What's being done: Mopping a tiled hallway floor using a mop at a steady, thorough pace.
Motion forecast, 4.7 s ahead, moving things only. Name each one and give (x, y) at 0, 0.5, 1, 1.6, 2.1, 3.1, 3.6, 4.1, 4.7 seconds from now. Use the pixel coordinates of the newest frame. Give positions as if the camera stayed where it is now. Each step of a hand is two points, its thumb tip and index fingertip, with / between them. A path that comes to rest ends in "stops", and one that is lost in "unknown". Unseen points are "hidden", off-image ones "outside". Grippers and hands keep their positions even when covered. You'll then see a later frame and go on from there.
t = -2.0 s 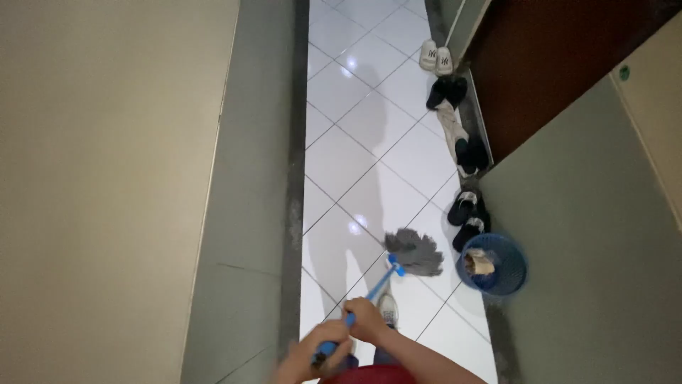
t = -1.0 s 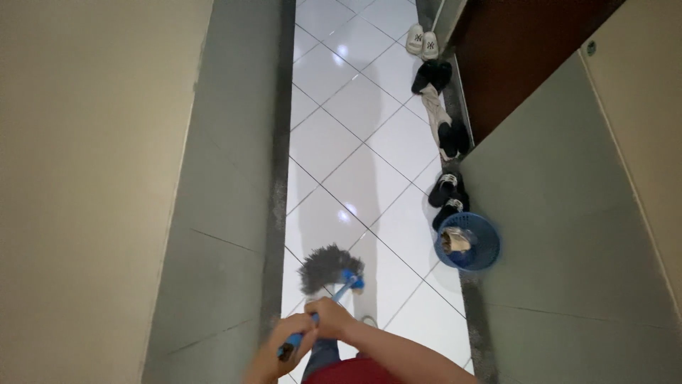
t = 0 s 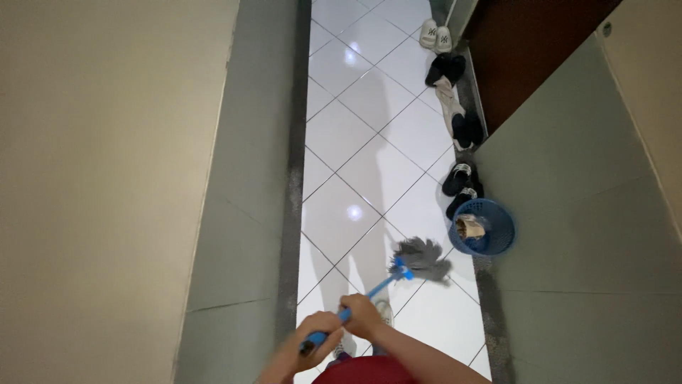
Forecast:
blue-handled mop with gray string head: (397, 273) (272, 304) (388, 308) (520, 354) (367, 355) outside outside outside outside
left hand: (343, 330)/(334, 341) (282, 362)/(288, 345) (368, 366)/(355, 378) outside outside outside outside outside outside
right hand: (344, 315)/(348, 316) (257, 346)/(256, 346) (349, 348)/(355, 350) (457, 359)/(461, 369) outside outside outside outside outside

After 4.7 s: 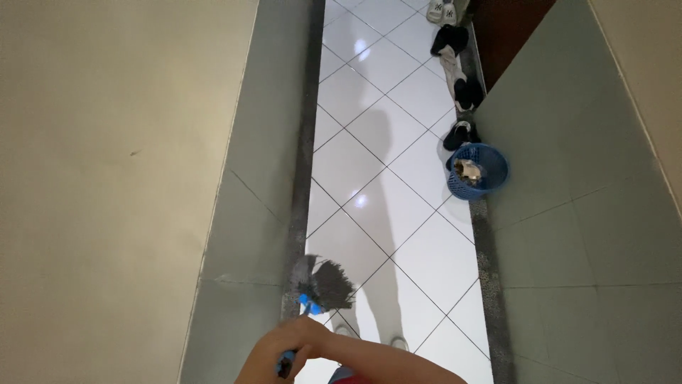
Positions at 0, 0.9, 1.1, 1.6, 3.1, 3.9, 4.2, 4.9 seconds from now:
blue-handled mop with gray string head: (310, 305) (518, 347) (533, 364) (399, 346) outside outside outside outside
left hand: (298, 371)/(292, 363) (480, 372)/(476, 379) outside outside outside outside outside outside
right hand: (287, 347)/(291, 347) (450, 351)/(462, 359) (460, 363)/(469, 371) outside outside outside outside outside

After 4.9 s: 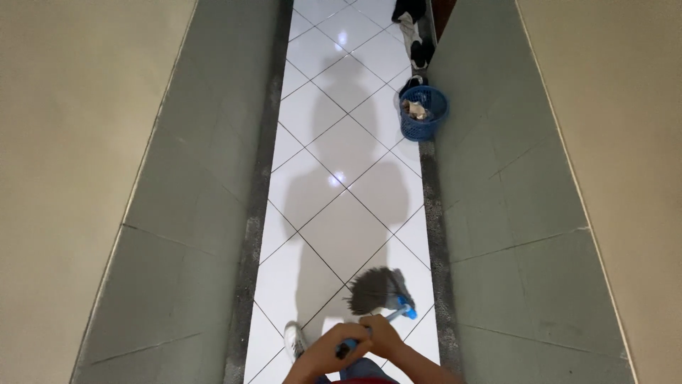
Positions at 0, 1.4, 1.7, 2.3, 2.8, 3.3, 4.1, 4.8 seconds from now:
blue-handled mop with gray string head: (402, 309) (220, 351) (290, 353) (450, 350) (366, 346) outside outside outside
left hand: (371, 342)/(360, 351) outside outside outside outside outside outside outside
right hand: (363, 335)/(370, 336) outside outside (390, 379)/(397, 382) outside outside outside outside

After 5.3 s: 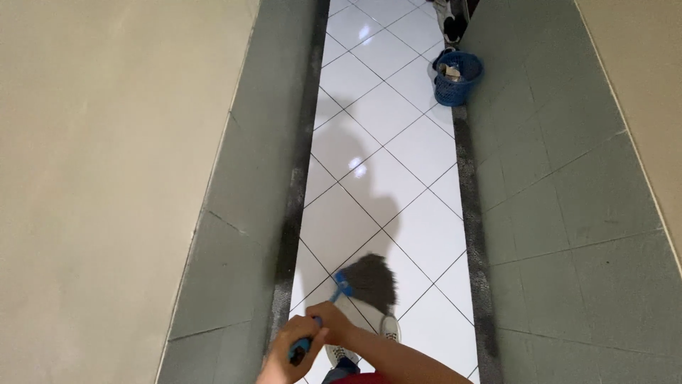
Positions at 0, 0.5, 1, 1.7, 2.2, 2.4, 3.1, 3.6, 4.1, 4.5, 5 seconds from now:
blue-handled mop with gray string head: (341, 287) (314, 309) (439, 321) (495, 361) (340, 354) (289, 373) outside outside outside outside outside
left hand: (324, 332)/(319, 344) (293, 345)/(284, 362) (409, 342)/(391, 357) outside outside outside outside outside outside outside outside
right hand: (309, 329)/(315, 329) (279, 350)/(291, 347) (385, 342)/(386, 346) (430, 367)/(439, 372) outside outside outside outside outside outside outside

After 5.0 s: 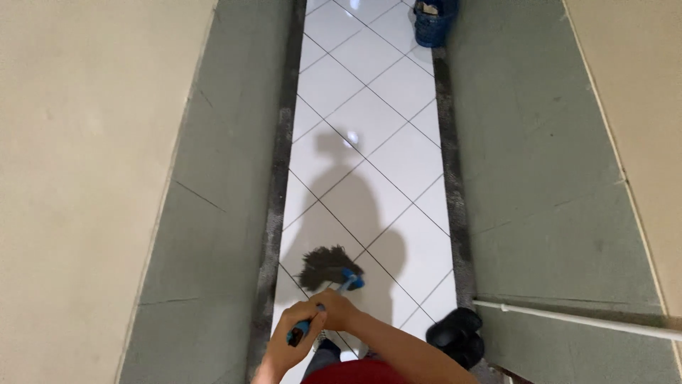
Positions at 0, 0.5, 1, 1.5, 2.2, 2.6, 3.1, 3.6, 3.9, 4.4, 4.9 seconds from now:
blue-handled mop with gray string head: (350, 281) (467, 318) (391, 328) (245, 377) outside outside outside outside outside outside outside
left hand: (324, 311)/(308, 333) (436, 350)/(429, 358) outside outside outside outside outside outside outside outside outside
right hand: (311, 314)/(323, 314) (416, 331)/(429, 334) (339, 365)/(341, 364) outside outside outside outside outside outside outside outside

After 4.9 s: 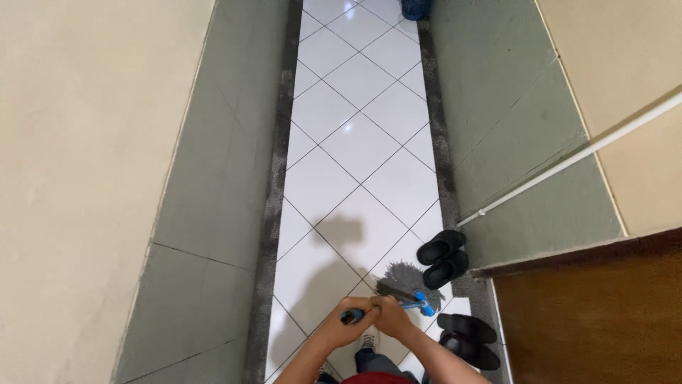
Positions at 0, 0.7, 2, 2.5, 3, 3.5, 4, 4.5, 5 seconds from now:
blue-handled mop with gray string head: (420, 304) (241, 333) outside outside outside outside outside outside outside
left hand: (378, 309)/(363, 325) outside outside outside outside outside outside outside outside
right hand: (371, 309)/(370, 316) outside/(226, 383) outside outside outside outside outside outside outside

